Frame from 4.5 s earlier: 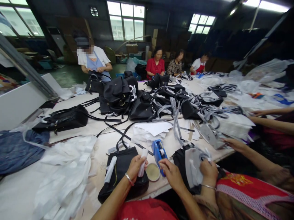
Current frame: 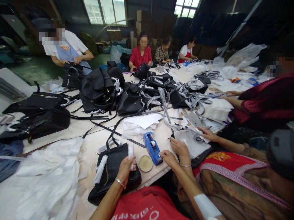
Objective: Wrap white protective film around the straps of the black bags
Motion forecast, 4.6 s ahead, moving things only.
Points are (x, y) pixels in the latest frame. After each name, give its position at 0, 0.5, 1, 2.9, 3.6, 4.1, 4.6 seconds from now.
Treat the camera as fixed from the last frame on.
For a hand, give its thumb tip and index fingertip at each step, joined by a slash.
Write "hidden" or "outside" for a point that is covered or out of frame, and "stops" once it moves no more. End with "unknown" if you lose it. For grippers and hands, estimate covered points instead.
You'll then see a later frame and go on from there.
black handbag with gold zipper: (114, 172) (114, 172) (114, 172) (114, 172) (110, 167) (112, 159) (107, 166)
white paper wrap roll: (131, 156) (131, 156) (131, 156) (130, 162) (128, 155) stops
left hand: (135, 157)/(135, 159) (135, 158)/(135, 159) (134, 157)/(134, 160) (130, 153)/(135, 159) (116, 160)/(120, 164) (100, 178)/(93, 170) (100, 180)/(92, 171)
right hand: (160, 153)/(162, 157) (164, 159)/(166, 164) (160, 163)/(159, 166) (140, 153)/(130, 151) (104, 132)/(108, 134) (104, 122)/(106, 122) (123, 80)/(121, 80)

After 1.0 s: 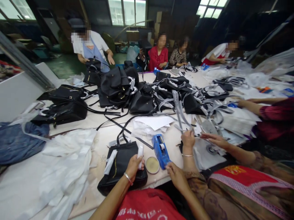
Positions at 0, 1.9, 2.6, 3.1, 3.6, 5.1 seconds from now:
black handbag with gold zipper: (122, 167) (122, 167) (119, 163) (122, 156) (120, 162) (115, 173)
left hand: (143, 157)/(143, 160) (140, 153)/(143, 159) (126, 156)/(128, 161) (109, 171)/(104, 163) (109, 173)/(103, 163) (97, 182)/(97, 186)
right hand: (168, 168)/(167, 171) (149, 154)/(139, 151) (117, 129)/(119, 130) (118, 119)/(119, 119) (141, 81)/(139, 81) (100, 153)/(93, 154)

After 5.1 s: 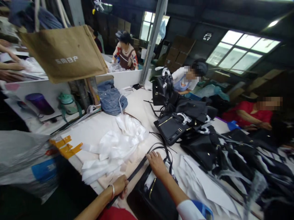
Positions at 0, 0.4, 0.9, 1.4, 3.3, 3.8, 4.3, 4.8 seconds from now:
black handbag with gold zipper: (152, 196) (160, 195) (159, 197) stops
translucent white film sleeve: hidden hidden hidden hidden (128, 173) (119, 171) (116, 172) (114, 174)
left hand: (132, 180)/(129, 183) (132, 180)/(131, 183) (126, 181)/(125, 178) (118, 190)/(117, 187) (132, 176)/(128, 179) (123, 173)/(119, 176) (120, 171)/(117, 174) (117, 174)/(114, 176)
right hand: (152, 161)/(147, 156) (206, 200)/(202, 201) outside unknown

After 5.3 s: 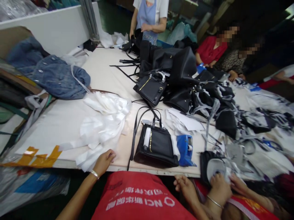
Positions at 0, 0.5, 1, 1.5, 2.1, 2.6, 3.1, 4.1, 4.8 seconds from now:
translucent white film sleeve: (113, 156) (115, 154) (116, 156) (119, 155) (112, 154) (111, 153) (113, 150) (114, 148) (126, 142)
left hand: (116, 154)/(115, 158) (116, 153)/(115, 157) (116, 153)/(117, 154) (119, 154)/(117, 156) (113, 153)/(112, 155) (112, 153)/(111, 155) (113, 151)/(112, 153) (115, 143)/(116, 145) (129, 142)/(127, 143)
right hand: (177, 177)/(177, 182) (131, 170)/(129, 172) (119, 154)/(120, 156) (124, 153)/(125, 160) (125, 163)/(129, 158) (124, 161)/(125, 161) (121, 142)/(126, 144) (122, 140)/(126, 141) (135, 131)/(137, 133)

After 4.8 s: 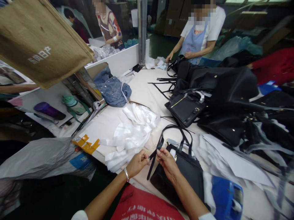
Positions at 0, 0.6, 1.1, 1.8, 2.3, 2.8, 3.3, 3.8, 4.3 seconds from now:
black handbag with gold zipper: (180, 179) (195, 179) (203, 174) (203, 177) (211, 177) (216, 175) (199, 166) (188, 162) (188, 170)
translucent white film sleeve: (147, 159) (162, 152) (168, 149) (168, 152) (175, 157) (179, 156) (174, 154) (166, 152) (167, 152)
left hand: (150, 159)/(148, 160) (164, 150)/(161, 151) (168, 145)/(167, 142) (172, 155)/(168, 153) (177, 152)/(174, 155) (182, 154)/(182, 157) (174, 151)/(174, 154) (165, 148)/(163, 151) (168, 151)/(165, 154)
right hand: (158, 151)/(160, 153) (178, 151)/(175, 149) (185, 148)/(180, 144) (184, 149)/(180, 146) (187, 149)/(184, 147) (188, 155)/(181, 150) (177, 150)/(179, 155) (172, 145)/(169, 144) (171, 150)/(169, 152)

